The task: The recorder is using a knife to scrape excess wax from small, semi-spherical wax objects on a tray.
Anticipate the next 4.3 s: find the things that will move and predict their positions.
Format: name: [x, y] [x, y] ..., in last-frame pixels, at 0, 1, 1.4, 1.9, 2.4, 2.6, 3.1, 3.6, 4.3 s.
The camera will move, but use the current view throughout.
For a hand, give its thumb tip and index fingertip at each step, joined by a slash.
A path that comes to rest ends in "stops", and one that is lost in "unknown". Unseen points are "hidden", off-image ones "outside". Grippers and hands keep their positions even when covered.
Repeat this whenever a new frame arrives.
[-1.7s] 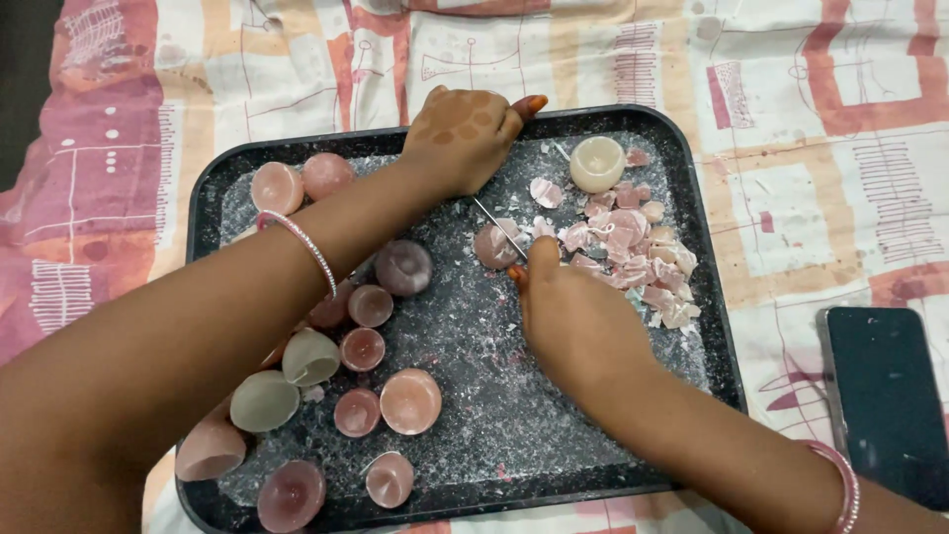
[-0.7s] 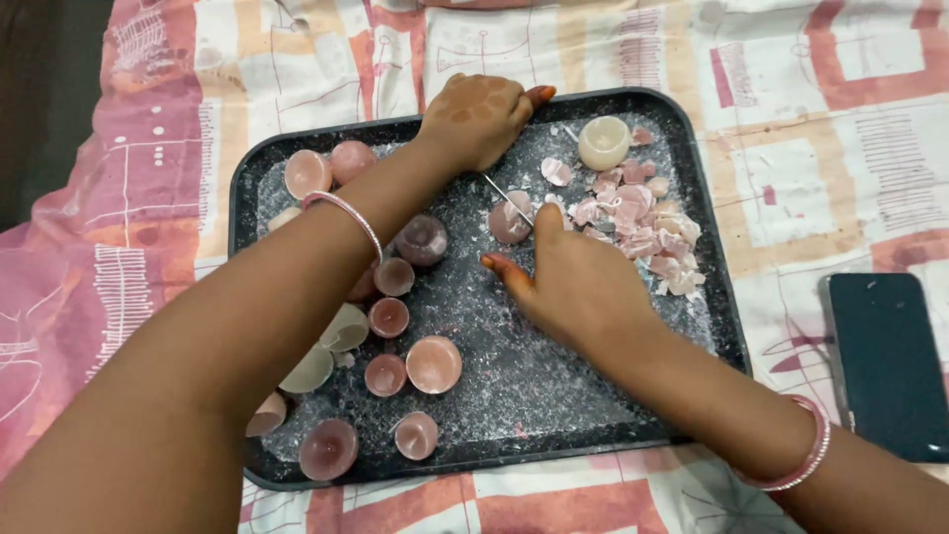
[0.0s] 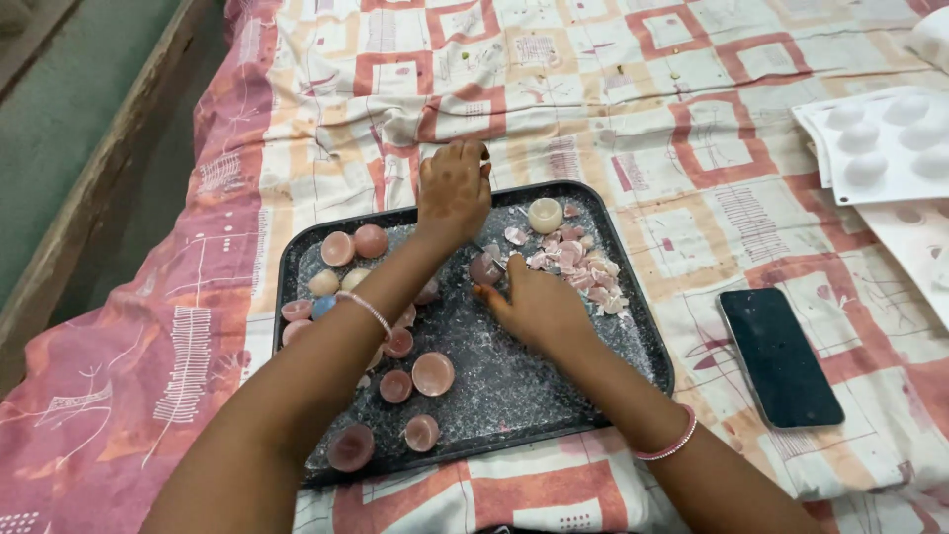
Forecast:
table knife: [491, 258] [506, 180] [493, 190] [520, 180] [538, 171] [548, 166] [552, 164] [548, 166] [524, 174]
dusty pink wax piece: [485, 268] [487, 259] [494, 258] [490, 261] [473, 269] [466, 272] [463, 255] [458, 236] [501, 244]
left hand: [487, 171]/[482, 156] [489, 276]/[482, 231] [488, 280]/[488, 233] [489, 282]/[489, 234] [377, 182]/[481, 182] [369, 182]/[466, 179] [474, 263]/[442, 232] [481, 225]/[464, 227] [491, 255]/[496, 231]
right hand: [481, 288]/[519, 278] [501, 258]/[509, 246] [493, 264]/[501, 245] [515, 249]/[517, 249] [523, 239]/[521, 236] [530, 232]/[528, 236] [531, 223]/[530, 237] [530, 228]/[531, 242] [517, 238]/[515, 253]

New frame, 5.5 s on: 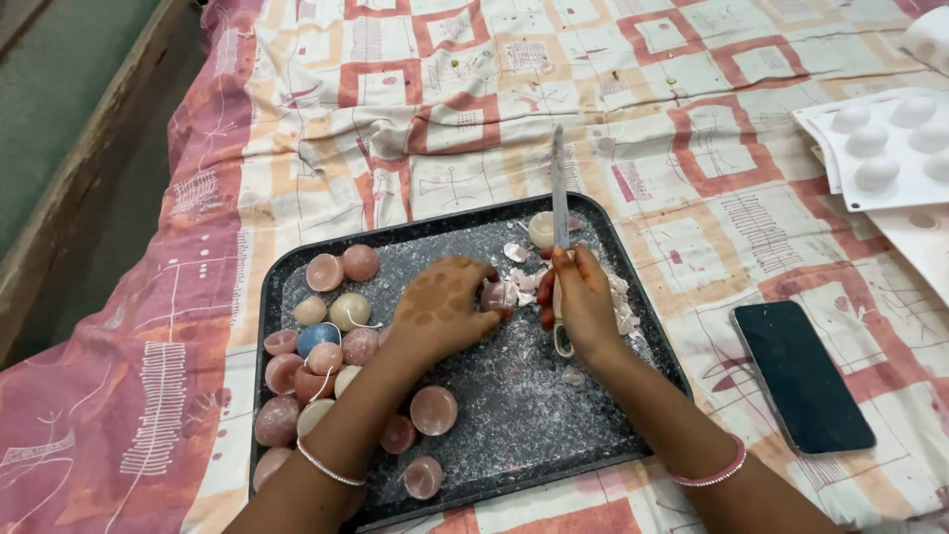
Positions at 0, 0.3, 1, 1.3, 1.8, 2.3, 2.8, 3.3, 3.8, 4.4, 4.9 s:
table knife: [559, 197] [533, 201] [516, 216] [511, 225] [505, 232] [507, 240] [510, 244] [502, 249] [497, 239] [482, 216] [476, 239]
dusty pink wax piece: [497, 294] [503, 280] [503, 260] [505, 268] [509, 274] [508, 283] [509, 286] [514, 294] [512, 292] [517, 282] [514, 281]
left hand: [503, 316]/[489, 278] [503, 302]/[492, 257] [506, 275]/[514, 250] [510, 288]/[517, 247] [524, 298]/[516, 252] [533, 305]/[519, 262] [527, 310]/[515, 266] [529, 312]/[522, 267] [535, 305]/[510, 264] [477, 199]/[502, 243] [453, 196]/[483, 248]
right hand: [560, 250]/[543, 259] [551, 257]/[530, 267] [506, 292]/[541, 256] [500, 299]/[546, 271] [500, 297]/[549, 272] [492, 299]/[544, 268] [501, 302]/[553, 269] [509, 307]/[541, 285] [508, 314]/[535, 291] [499, 295]/[517, 237] [501, 293]/[510, 244]

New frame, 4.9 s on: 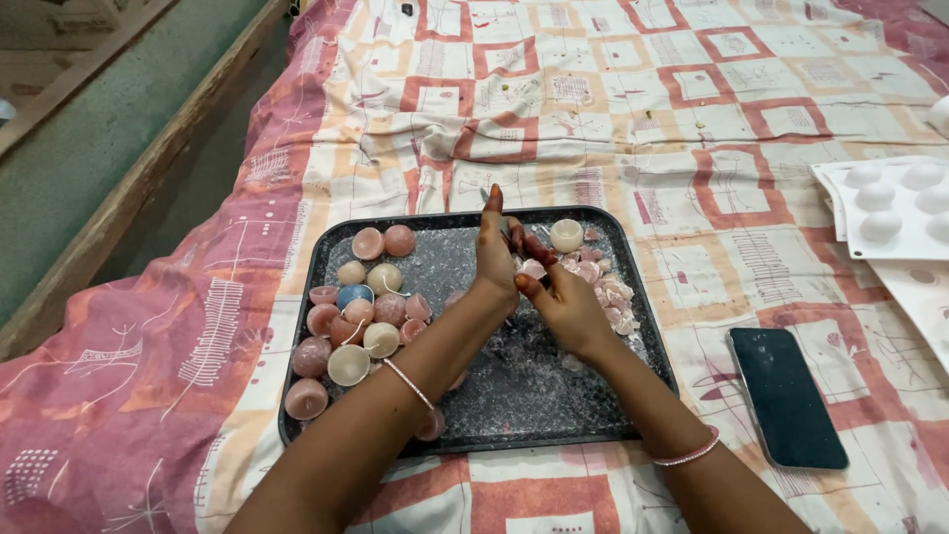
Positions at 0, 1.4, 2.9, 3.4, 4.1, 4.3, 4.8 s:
table knife: [503, 230] [529, 223] [504, 236] stops
left hand: [488, 190]/[508, 239] [544, 273]/[529, 244] [513, 280]/[528, 280] [511, 270]/[523, 272] [513, 278]/[520, 284] [510, 273]/[518, 278] [510, 268]/[517, 272]
right hand: [519, 277]/[532, 241] [563, 253]/[543, 272] [527, 281]/[534, 288] [516, 278]/[532, 290] [521, 285]/[535, 291] [518, 283]/[530, 285] [511, 285]/[543, 296]

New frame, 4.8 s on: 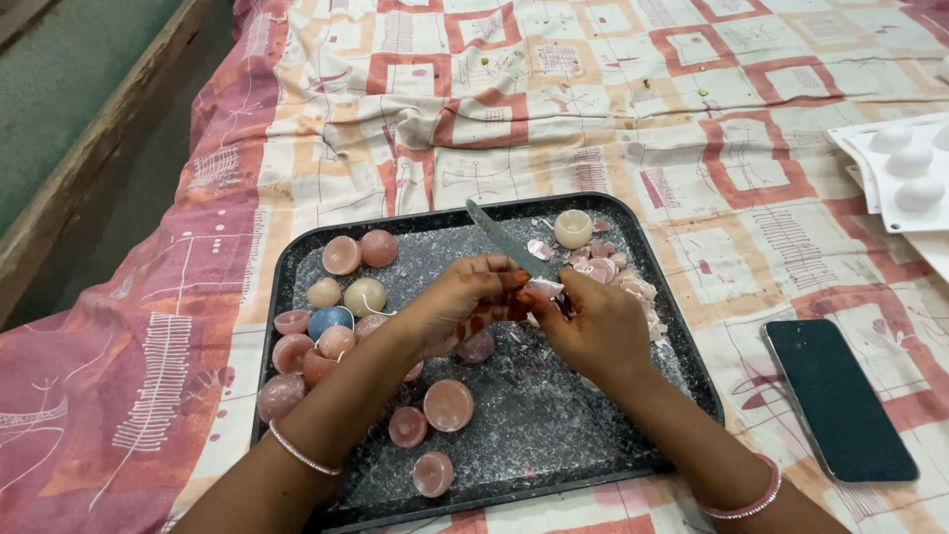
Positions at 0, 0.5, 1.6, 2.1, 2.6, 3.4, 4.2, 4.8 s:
table knife: [512, 246] [517, 242] [512, 229] [530, 222] [534, 237] [533, 221] [529, 210] [536, 220]
dusty pink wax piece: [541, 289] [542, 287] [547, 287] [534, 302] [535, 307] [529, 271] [519, 248] [542, 269]
left hand: [520, 275]/[527, 278] [520, 268]/[531, 273] [523, 265]/[534, 281] [507, 262]/[518, 254] [539, 321]/[521, 284] [532, 281]/[528, 248] [504, 238]/[523, 229] [524, 263]/[545, 249]
right hand: [524, 296]/[561, 306] [525, 301]/[552, 301] [527, 295]/[556, 286] [554, 267]/[572, 302] [583, 248]/[589, 298] [575, 279]/[565, 286] [570, 255]/[566, 234] [530, 282]/[560, 273]

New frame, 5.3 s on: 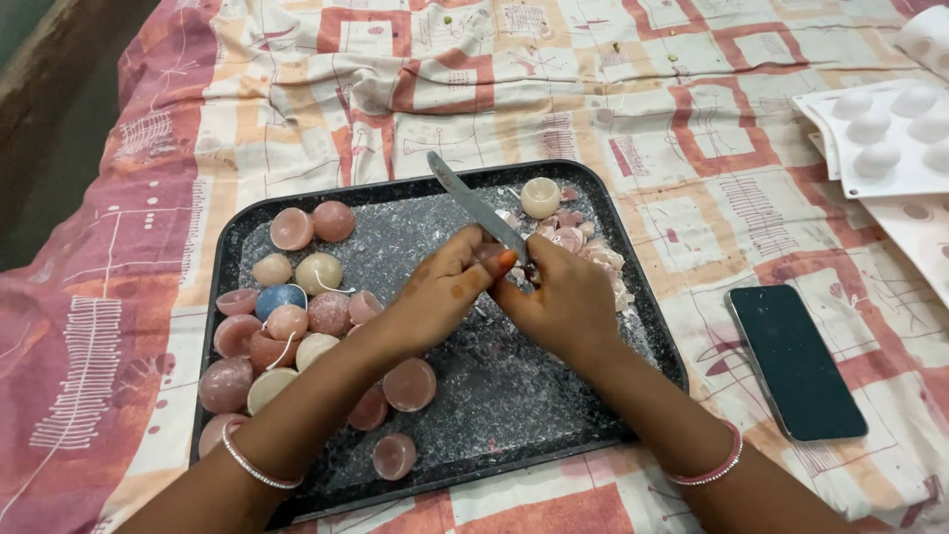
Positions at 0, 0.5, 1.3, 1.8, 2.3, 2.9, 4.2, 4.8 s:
table knife: [479, 208] [477, 197] [466, 204] [541, 162] [475, 205] [471, 204] [455, 228] [441, 243]
dusty pink wax piece: [492, 255] [491, 256] [490, 255] [544, 219] [492, 257] [498, 264] [482, 273] [485, 274]
left hand: [505, 254]/[509, 248] [513, 265]/[516, 236] [508, 256]/[507, 243] [482, 237]/[395, 158] [517, 267]/[504, 239] [515, 275]/[509, 240] [512, 266]/[482, 297] [509, 284]/[486, 297]
right hand: [487, 276]/[527, 269] [497, 276]/[524, 268] [495, 272]/[530, 270] [532, 221]/[542, 236] [505, 270]/[527, 272] [507, 281]/[528, 266] [492, 284]/[516, 286] [489, 301]/[501, 295]

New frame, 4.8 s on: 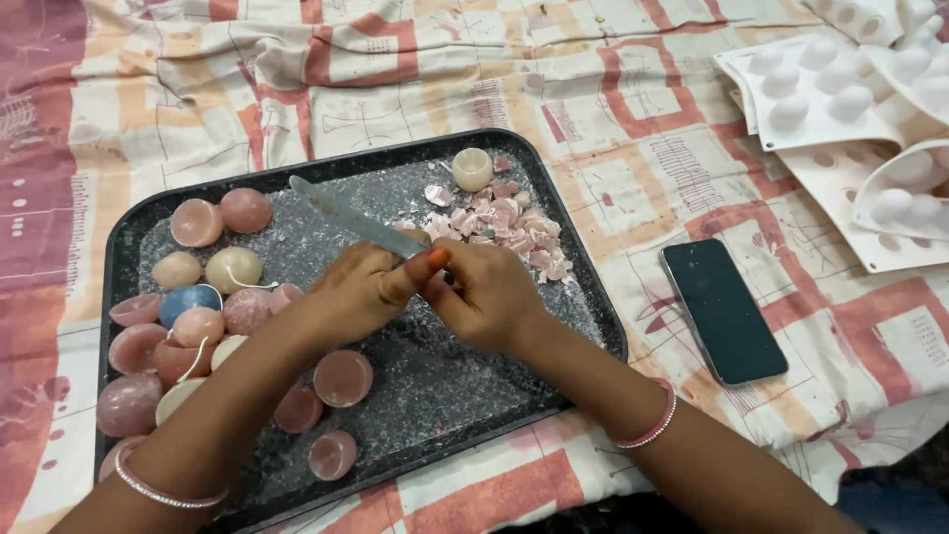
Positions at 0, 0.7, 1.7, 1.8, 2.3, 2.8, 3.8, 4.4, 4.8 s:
table knife: [363, 224] [373, 199] [368, 218] [360, 233] [370, 243] [360, 258] [364, 206] [360, 260] [359, 221]
dusty pink wax piece: [415, 254] [418, 256] [411, 259] [413, 270] [418, 277] [421, 286] [405, 257] [426, 285] [415, 266]
left hand: [439, 262]/[420, 279] [458, 280]/[415, 274] [368, 207]/[410, 228] [395, 204]/[418, 239] [412, 205]/[426, 241] [423, 232]/[441, 259] [375, 211]/[395, 217] [424, 261]/[432, 261] [398, 218]/[405, 248]
right hand: [421, 282]/[434, 275] [425, 262]/[419, 259] [397, 284]/[453, 267] [385, 302]/[443, 272] [391, 299]/[451, 280] [387, 308]/[431, 260] [385, 275]/[429, 285] [398, 304]/[430, 266] [397, 287]/[444, 277]

